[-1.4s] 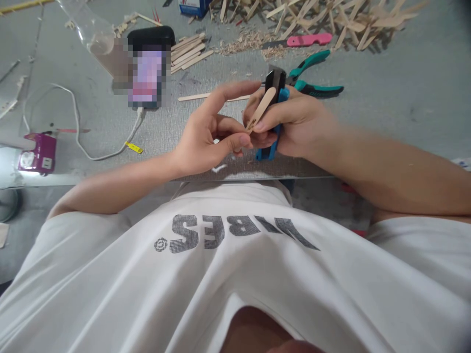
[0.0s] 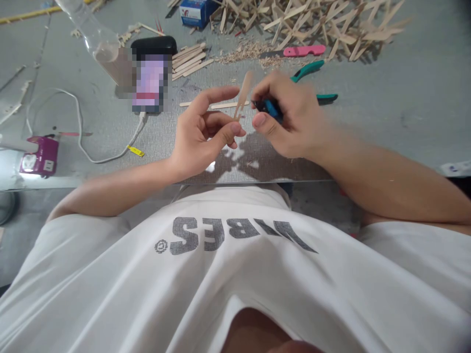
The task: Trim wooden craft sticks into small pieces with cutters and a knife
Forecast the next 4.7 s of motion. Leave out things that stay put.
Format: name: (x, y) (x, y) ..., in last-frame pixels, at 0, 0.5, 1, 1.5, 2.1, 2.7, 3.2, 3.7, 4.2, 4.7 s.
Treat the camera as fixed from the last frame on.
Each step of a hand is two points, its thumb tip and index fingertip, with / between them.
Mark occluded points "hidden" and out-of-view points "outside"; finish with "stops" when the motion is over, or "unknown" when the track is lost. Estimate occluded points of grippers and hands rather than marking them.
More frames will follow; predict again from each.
blue utility knife: (269, 108) (262, 116) (255, 115) (257, 108) (252, 98) (240, 105) (243, 107) (318, 171) (282, 149) (249, 129)
notched wooden craft stick: (243, 96) (248, 99) (228, 76) (194, 114) (190, 113) stops
plain wooden craft stick: (226, 105) (226, 105) (226, 105) (226, 105) (226, 105) (243, 110) (246, 111) (298, 178) (266, 156) (227, 128)
left hand: (241, 125)/(235, 90) (237, 130)/(239, 89) (222, 108)/(223, 92) (180, 116)/(182, 111) (245, 195)/(253, 191) (248, 173)/(248, 171) (226, 126)/(225, 133) (221, 114)/(221, 123) (212, 104)/(213, 114) (207, 86)/(203, 99)
right hand: (248, 116)/(256, 112) (239, 130)/(248, 122) (235, 128)/(239, 116) (241, 121)/(247, 107) (250, 105)/(247, 104) (245, 114)/(246, 113) (258, 113)/(250, 112) (338, 167)/(300, 169) unknown

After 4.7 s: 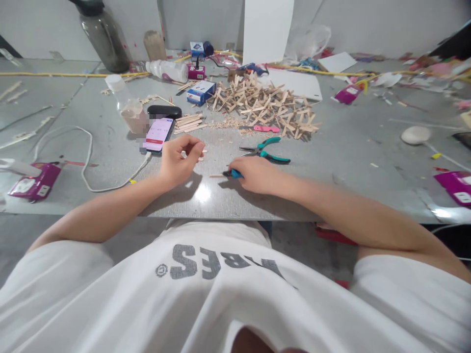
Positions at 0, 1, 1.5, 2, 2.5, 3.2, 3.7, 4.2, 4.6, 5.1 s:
blue utility knife: (233, 174) (228, 175) (257, 158) (247, 147) (250, 161) (255, 179) (255, 181) (256, 182) (256, 184) (255, 188)
plain wooden craft stick: (218, 176) (217, 179) (216, 176) (218, 188) (217, 187) (221, 191) stops
left hand: (204, 144)/(201, 151) (214, 174)/(213, 177) (211, 168)/(209, 175) (211, 178)/(212, 182) (215, 223)/(216, 188) (203, 207)/(221, 194) stops
right hand: (239, 178)/(231, 178) (233, 176)/(223, 175) (242, 158)/(239, 168) (240, 158)/(236, 140) (250, 158)/(233, 142) (234, 184)/(227, 172) (235, 185)/(225, 181) (231, 186)/(225, 185) (225, 190)/(224, 185) (226, 191)/(224, 188)

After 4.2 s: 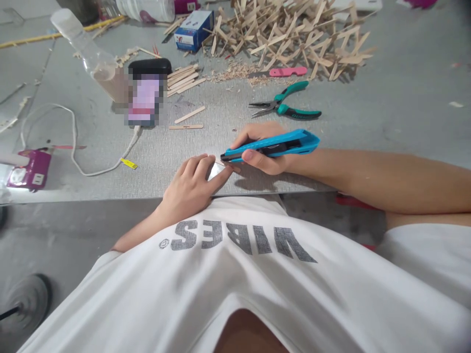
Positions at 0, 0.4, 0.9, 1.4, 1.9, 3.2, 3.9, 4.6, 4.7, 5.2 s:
blue utility knife: (271, 147) (271, 150) (270, 155) (272, 155) (270, 155) (274, 164) stops
left hand: (204, 184)/(230, 167) (205, 183)/(229, 168) (205, 183)/(227, 169) (205, 183)/(230, 168) (204, 183)/(229, 168) (211, 179)/(230, 166) (211, 178)/(231, 167) (213, 175)/(226, 167) stops
right hand: (236, 156)/(231, 155) (231, 161)/(229, 156) (232, 162)/(230, 159) (232, 161)/(230, 158) (231, 166)/(230, 160) (237, 164)/(236, 163) (237, 161)/(234, 160) (239, 162)/(238, 163) stops

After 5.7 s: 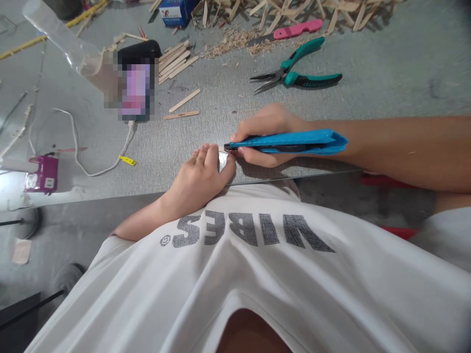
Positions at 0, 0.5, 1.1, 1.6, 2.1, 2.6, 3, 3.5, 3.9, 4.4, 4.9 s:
blue utility knife: (286, 143) (288, 144) (290, 144) (296, 133) (287, 138) (287, 137) (285, 138) (284, 144) (287, 144) (286, 147) (286, 149)
left hand: (213, 164)/(226, 154) (211, 165)/(227, 157) (212, 165)/(228, 155) (213, 164)/(233, 153) (214, 167)/(232, 156) (215, 167)/(232, 156) (216, 167)/(233, 154) (215, 166)/(231, 155) (217, 164)/(227, 151) (207, 176)/(216, 151) (206, 174)/(216, 151)
right hand: (243, 150)/(241, 150) (244, 149)/(243, 150) (245, 150)/(245, 151) (245, 143)/(245, 141) (239, 150)/(238, 147) (237, 150)/(236, 148) (236, 148)/(238, 148) (238, 150)/(239, 148) (241, 149)/(247, 148) unknown

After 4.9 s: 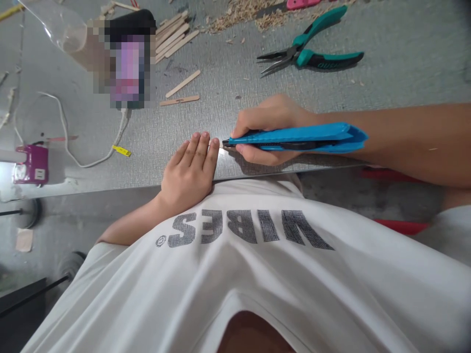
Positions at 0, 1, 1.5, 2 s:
left hand: (206, 166)/(217, 141) (170, 158)/(178, 174) (172, 139)/(208, 151) (198, 175)/(198, 177)

